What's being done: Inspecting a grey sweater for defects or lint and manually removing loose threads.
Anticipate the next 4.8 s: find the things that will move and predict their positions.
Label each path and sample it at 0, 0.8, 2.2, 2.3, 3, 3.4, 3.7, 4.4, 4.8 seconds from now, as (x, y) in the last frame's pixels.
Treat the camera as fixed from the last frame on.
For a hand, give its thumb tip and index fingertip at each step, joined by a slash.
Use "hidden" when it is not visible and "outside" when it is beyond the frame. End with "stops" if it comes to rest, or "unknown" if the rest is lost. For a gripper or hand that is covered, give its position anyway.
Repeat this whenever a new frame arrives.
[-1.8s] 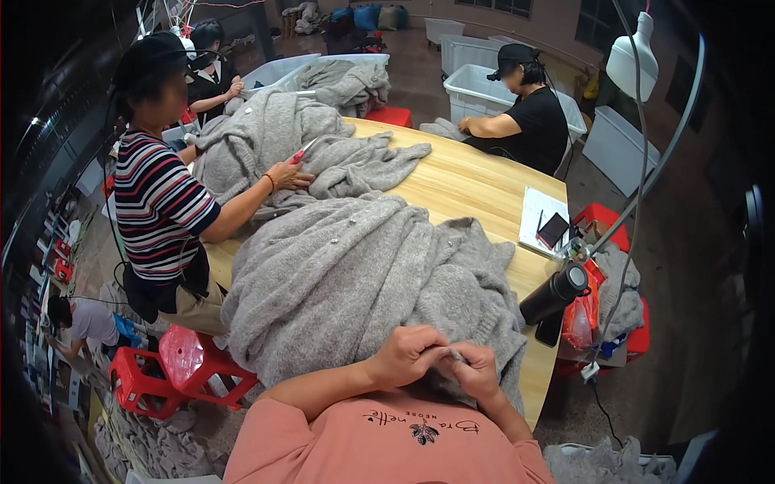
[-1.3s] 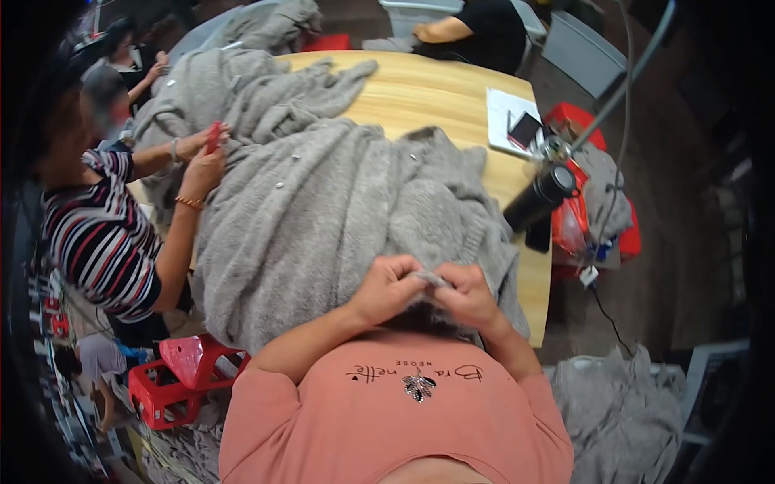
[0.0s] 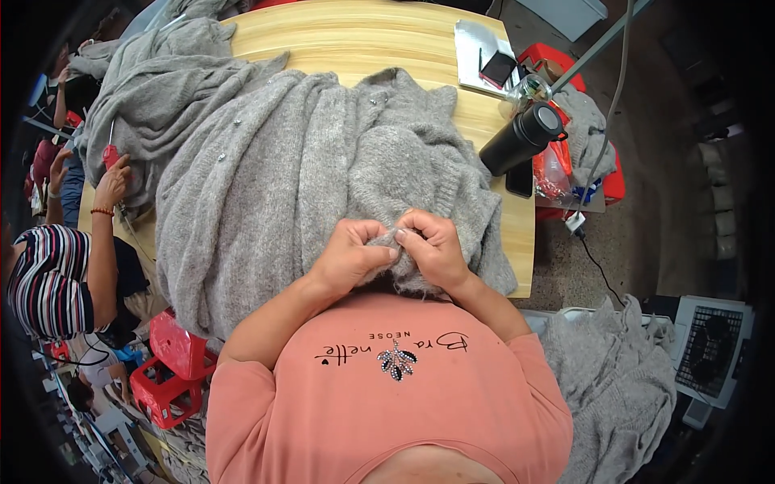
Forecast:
left hand: (395, 256)/(394, 251) (335, 189)/(340, 190) (342, 189)/(343, 187) (346, 193)/(346, 191) (399, 212)/(399, 223) (399, 221)/(405, 223) (389, 224)/(393, 214) (378, 238)/(390, 229) (382, 238)/(389, 231)
right hand: (399, 237)/(398, 235) (416, 263)/(427, 219) (453, 230)/(450, 211) (462, 233)/(459, 213) (412, 254)/(408, 246) (413, 236)/(412, 227) (401, 224)/(402, 217) (400, 243)/(407, 236) (402, 246)/(409, 245)

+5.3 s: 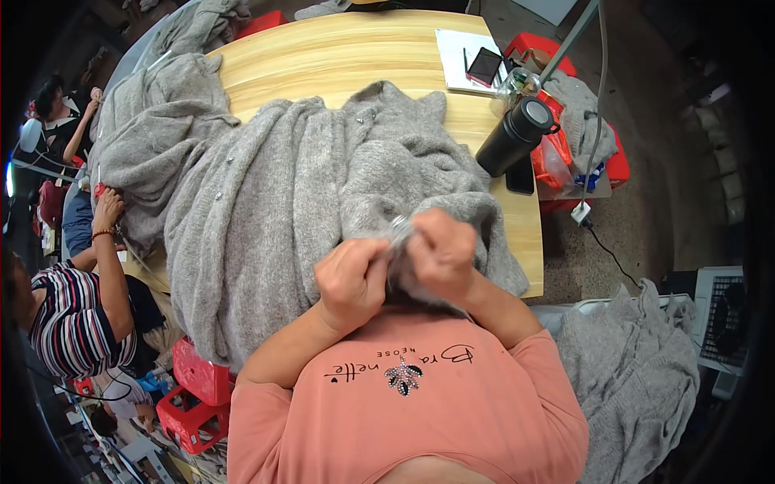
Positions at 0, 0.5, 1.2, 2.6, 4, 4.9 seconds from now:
grey knit sweater: (418, 194) (418, 188) (420, 211) (415, 202) stops
left hand: (377, 254)/(385, 244) (373, 247)/(375, 244) (354, 221)/(356, 218) (394, 252)/(397, 250) (377, 254)/(385, 251) (379, 259)/(386, 257)
right hand: (415, 233)/(415, 232) (397, 242)/(393, 229) (418, 281)/(437, 272) (416, 263)/(412, 257) (410, 258)/(403, 249) (413, 259)/(404, 250)

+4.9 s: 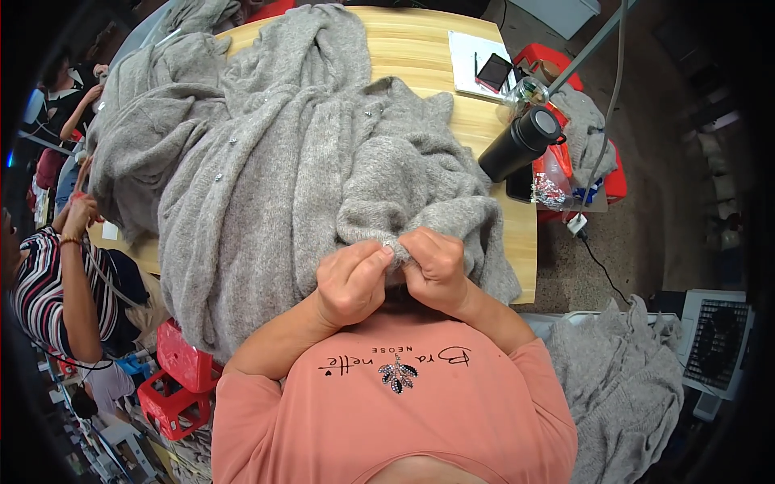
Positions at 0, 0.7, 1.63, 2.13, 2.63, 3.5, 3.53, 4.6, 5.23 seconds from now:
grey knit sweater: (420, 196) (425, 202) (440, 211) (433, 203) (438, 204) (439, 199) (438, 197) (436, 192) (431, 197)
left hand: (378, 255)/(387, 253) (363, 261)/(373, 258) (375, 252)/(370, 251) (381, 259)/(374, 247) (378, 247)/(380, 240) (384, 258)/(375, 264) (385, 257)/(376, 263) (386, 254)/(383, 253) (365, 223)/(368, 221)
right hand: (412, 257)/(404, 247) (391, 258)/(387, 248) (400, 262)/(396, 246) (402, 254)/(391, 243) (402, 257)/(401, 252) (405, 262)/(395, 254) (406, 260)/(395, 252) (400, 239)/(391, 224) (400, 240)/(396, 238)

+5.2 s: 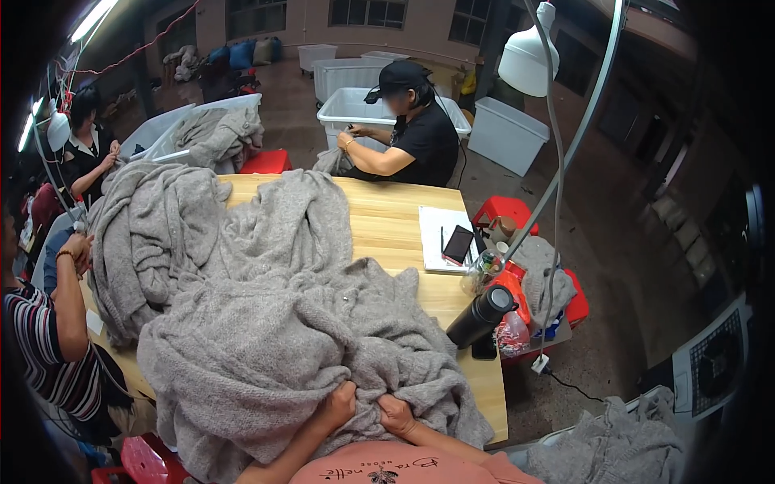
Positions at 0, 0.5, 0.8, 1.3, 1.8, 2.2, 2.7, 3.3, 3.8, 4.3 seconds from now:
grey knit sweater: (406, 369) (405, 370) (406, 370) (407, 371) (404, 373) (408, 373) (408, 374) (408, 377) (412, 408) (473, 467)
left hand: (350, 393)/(353, 391) (350, 393)/(350, 394) (350, 394)/(349, 396) (349, 394)/(349, 395) (351, 394)/(351, 395) (352, 395)/(352, 395) (351, 394)/(351, 394) (350, 396)/(351, 396) (386, 417)/(398, 395) outside
right hand: (380, 405)/(377, 404) (381, 407)/(379, 405) (382, 407)/(380, 405) (381, 406)/(379, 405) (382, 406)/(381, 406) (383, 406)/(382, 405) (382, 406)/(381, 406) (383, 408)/(381, 408) (436, 455)/(428, 447) outside

